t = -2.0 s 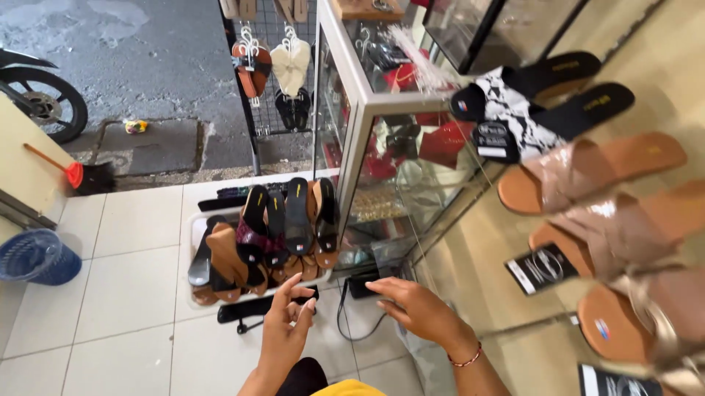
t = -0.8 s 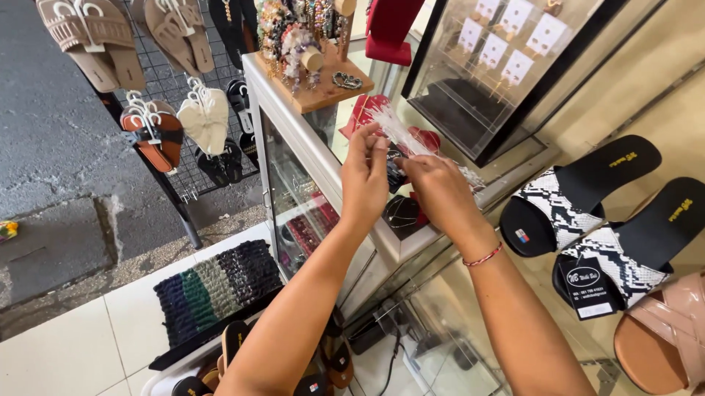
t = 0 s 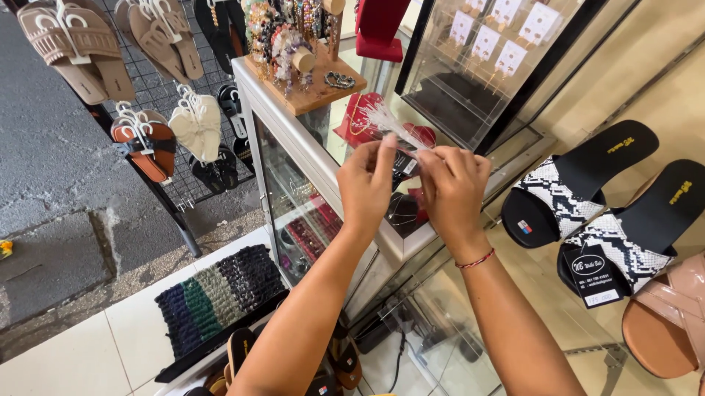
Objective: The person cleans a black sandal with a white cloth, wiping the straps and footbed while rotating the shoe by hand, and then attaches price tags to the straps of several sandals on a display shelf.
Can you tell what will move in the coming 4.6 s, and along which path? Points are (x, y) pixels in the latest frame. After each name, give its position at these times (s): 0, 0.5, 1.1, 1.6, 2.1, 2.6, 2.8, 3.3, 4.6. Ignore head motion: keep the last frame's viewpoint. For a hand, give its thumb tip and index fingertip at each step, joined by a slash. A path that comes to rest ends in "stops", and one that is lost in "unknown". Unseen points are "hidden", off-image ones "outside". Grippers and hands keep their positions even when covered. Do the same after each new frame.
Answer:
black price tag: (401, 157) (369, 135) (369, 138) (372, 139) stops
thin clear plastic tag fastener: hidden hidden hidden (439, 156) (441, 134) (446, 131) (448, 129) (447, 170) (456, 119)
left hand: (388, 143)/(388, 150) (365, 143)/(367, 148) (367, 144)/(369, 153) (369, 147)/(370, 154) (369, 146)/(371, 154) (370, 148)/(372, 151) (371, 147)/(371, 154) stops
right hand: (418, 168)/(416, 156) (432, 157)/(431, 150) (429, 142)/(436, 143) (434, 134)/(436, 140) (440, 138)/(442, 122) (446, 133)/(450, 131) (449, 129)/(450, 131) (436, 182)/(452, 163) (464, 114)/(461, 107)

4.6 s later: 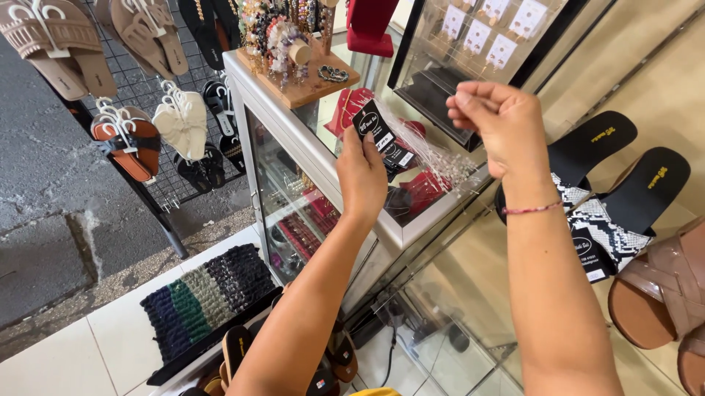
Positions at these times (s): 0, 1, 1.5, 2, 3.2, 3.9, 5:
black price tag: (373, 125) (464, 260) (435, 314) (453, 378) outside outside outside
thin clear plastic tag fastener: (454, 101) (468, 320) (541, 349) outside hidden hidden outside
left hand: (370, 133)/(367, 139) (460, 271)/(459, 270) (432, 316)/(423, 326) (443, 380)/(443, 385) outside outside outside
right hand: (463, 95)/(459, 89) (473, 323)/(469, 305) (572, 357)/(567, 352) outside outside outside outside

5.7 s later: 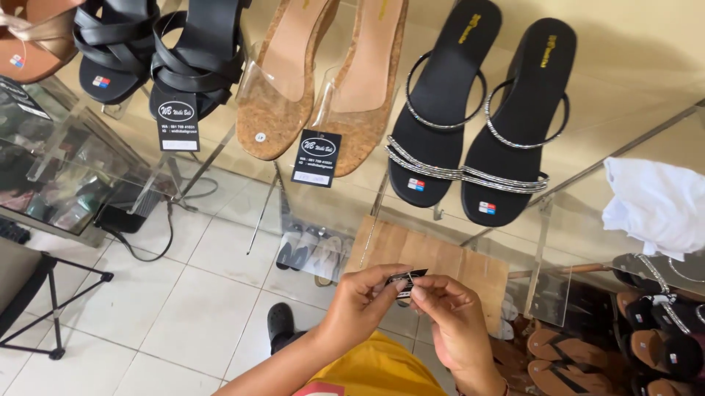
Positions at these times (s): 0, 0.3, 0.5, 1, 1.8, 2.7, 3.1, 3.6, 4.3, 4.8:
black price tag: (405, 283) (407, 280) (411, 283) (404, 284) (429, 267) (453, 233) (462, 235) (463, 223) (465, 204) (478, 207)
thin clear plastic tag fastener: (410, 282) (411, 280) (414, 279) (417, 276) (475, 200) (485, 174) (495, 151) (507, 150) (498, 150) (499, 157)
left hand: (400, 286)/(410, 270) (400, 289)/(407, 267) (405, 293)/(412, 276) (406, 278)/(408, 274) (440, 245)/(440, 249) (467, 212)/(463, 203) (455, 221)/(475, 208) (477, 196)/(474, 187) (486, 155)/(488, 144) (492, 159)/(494, 146)
right hand: (421, 293)/(417, 284) (421, 292)/(418, 284) (421, 290)/(425, 286) (418, 287)/(421, 275) (508, 172)/(508, 158) (509, 167)/(494, 160) (520, 150)/(514, 138) (530, 138)/(542, 117) (506, 160)/(508, 153) (505, 165)/(504, 155)

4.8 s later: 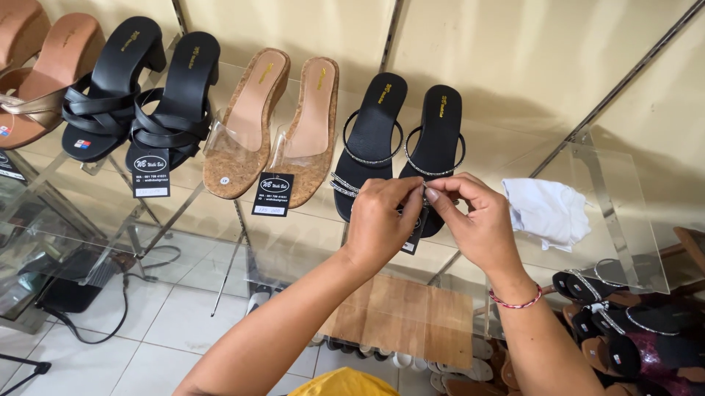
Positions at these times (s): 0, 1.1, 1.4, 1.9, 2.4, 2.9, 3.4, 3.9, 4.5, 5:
black price tag: (415, 232) (409, 241) (400, 238) (398, 258) (398, 258) hidden hidden hidden hidden hidden
white cloth: (548, 212) (548, 212) (548, 212) (558, 208) (319, 323) outside outside outside outside outside
left hand: (419, 191)/(418, 181) (417, 194)/(420, 181) (407, 180)/(407, 165) (394, 182)/(386, 154) (320, 327)/(331, 300) outside outside outside outside outside
right hand: (429, 195)/(429, 187) (426, 189)/(424, 183) (450, 197)/(460, 165) (559, 228)/(565, 201) (358, 294)/(363, 266) outside outside outside outside outside

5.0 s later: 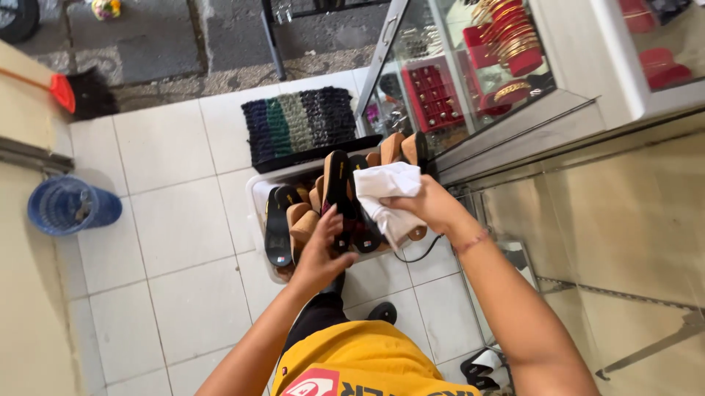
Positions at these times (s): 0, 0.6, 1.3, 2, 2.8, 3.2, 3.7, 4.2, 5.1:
white cloth: (389, 198) (491, 310) outside outside outside outside outside outside outside
black wedge sandal with clear strap: (411, 200) (429, 243) (512, 327) (564, 390) (561, 365) (556, 369) (543, 393) outside outside
left hand: (353, 257)/(334, 211) (421, 234)/(452, 259) (522, 350)/(531, 375) outside outside outside outside outside outside
right hand: (389, 205)/(381, 189) (470, 314)/(477, 292) outside outside outside outside outside outside outside

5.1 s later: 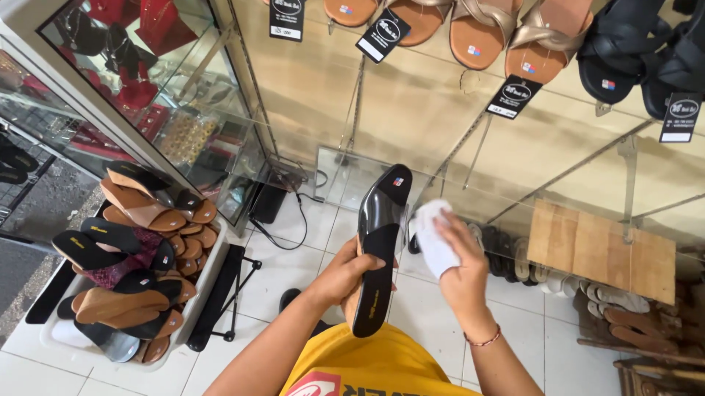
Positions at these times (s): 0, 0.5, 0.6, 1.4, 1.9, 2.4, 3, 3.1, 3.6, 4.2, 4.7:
white cloth: (434, 236) (430, 228) (414, 233) (444, 228) (388, 267) (390, 243) (384, 262) (375, 302) (394, 299) (396, 285) (404, 218)
black wedge sandal with clear strap: (378, 249) (371, 252) (376, 249) (382, 264) (387, 244) (386, 257) (382, 224) (372, 219) (347, 209) (353, 221) (381, 275)
left hand: (377, 264)/(386, 245) (369, 264)/(385, 250) (371, 256)/(387, 243) (368, 245)/(400, 260) (367, 229)/(402, 237) (369, 229)/(398, 238) (357, 214)/(394, 224) (349, 209)/(387, 217) (321, 194)/(348, 198) (359, 223)/(342, 198) (386, 269)/(388, 242)
right hand: (434, 245)/(433, 220) (434, 230)/(438, 207) (411, 246)/(419, 218) (440, 240)/(456, 212) (382, 292)/(379, 270) (394, 257)/(387, 242) (379, 283)/(379, 265) (370, 326)/(366, 308) (383, 317)/(383, 297) (391, 303)/(388, 290) (398, 236)/(396, 214)

